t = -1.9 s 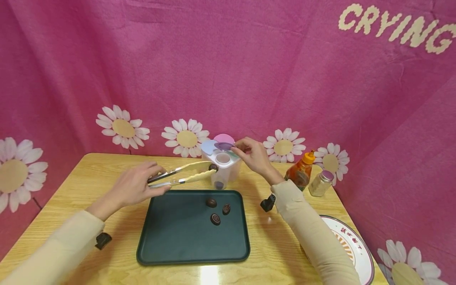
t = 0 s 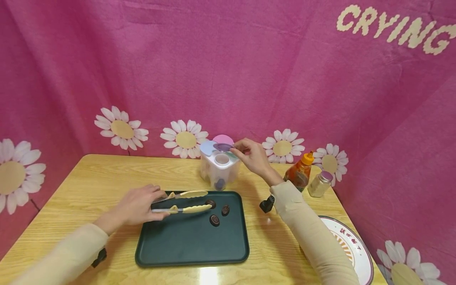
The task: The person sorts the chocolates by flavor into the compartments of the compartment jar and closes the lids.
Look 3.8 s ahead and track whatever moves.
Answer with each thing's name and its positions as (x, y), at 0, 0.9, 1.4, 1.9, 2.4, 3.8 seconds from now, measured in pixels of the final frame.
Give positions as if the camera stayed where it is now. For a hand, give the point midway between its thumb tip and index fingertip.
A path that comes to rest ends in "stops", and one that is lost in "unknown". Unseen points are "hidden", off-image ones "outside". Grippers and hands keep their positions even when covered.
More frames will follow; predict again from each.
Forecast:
metal tongs with yellow tips: (170, 204) (174, 207) (176, 188) (179, 167) (183, 165) (174, 221)
dark oval chocolate: (210, 203) (211, 203) (217, 181) (217, 157) (221, 157) hidden
left hand: (173, 204) (179, 206) (178, 189) (180, 169) (187, 166) (178, 220)

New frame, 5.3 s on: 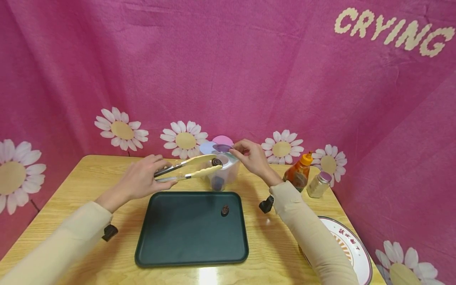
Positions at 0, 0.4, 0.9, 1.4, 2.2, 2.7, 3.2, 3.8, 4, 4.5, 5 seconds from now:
metal tongs with yellow tips: (177, 173) (182, 165) (182, 166) (175, 185) (188, 213) (189, 212) (181, 190) (183, 167) (185, 166) (173, 169) (140, 180)
dark oval chocolate: (224, 211) (224, 211) (224, 211) (224, 211) (224, 211) (225, 210) (220, 182) (220, 156) (221, 156) hidden hidden
left hand: (178, 175) (185, 167) (185, 168) (179, 187) (192, 212) (193, 211) (184, 191) (185, 169) (187, 168) (174, 173) (146, 182)

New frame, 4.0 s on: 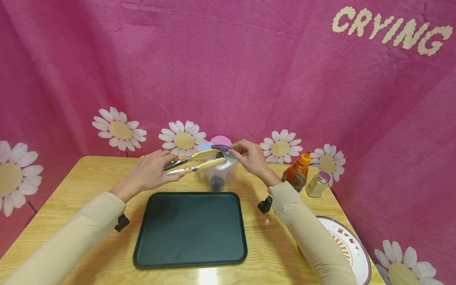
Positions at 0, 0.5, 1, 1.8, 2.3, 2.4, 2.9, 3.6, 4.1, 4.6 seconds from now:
metal tongs with yellow tips: (182, 165) (170, 169) (137, 180) (115, 198) stops
left hand: (185, 168) (172, 173) (144, 182) (122, 198) (120, 200) (120, 196) (134, 164) (199, 153) (217, 146) (219, 157)

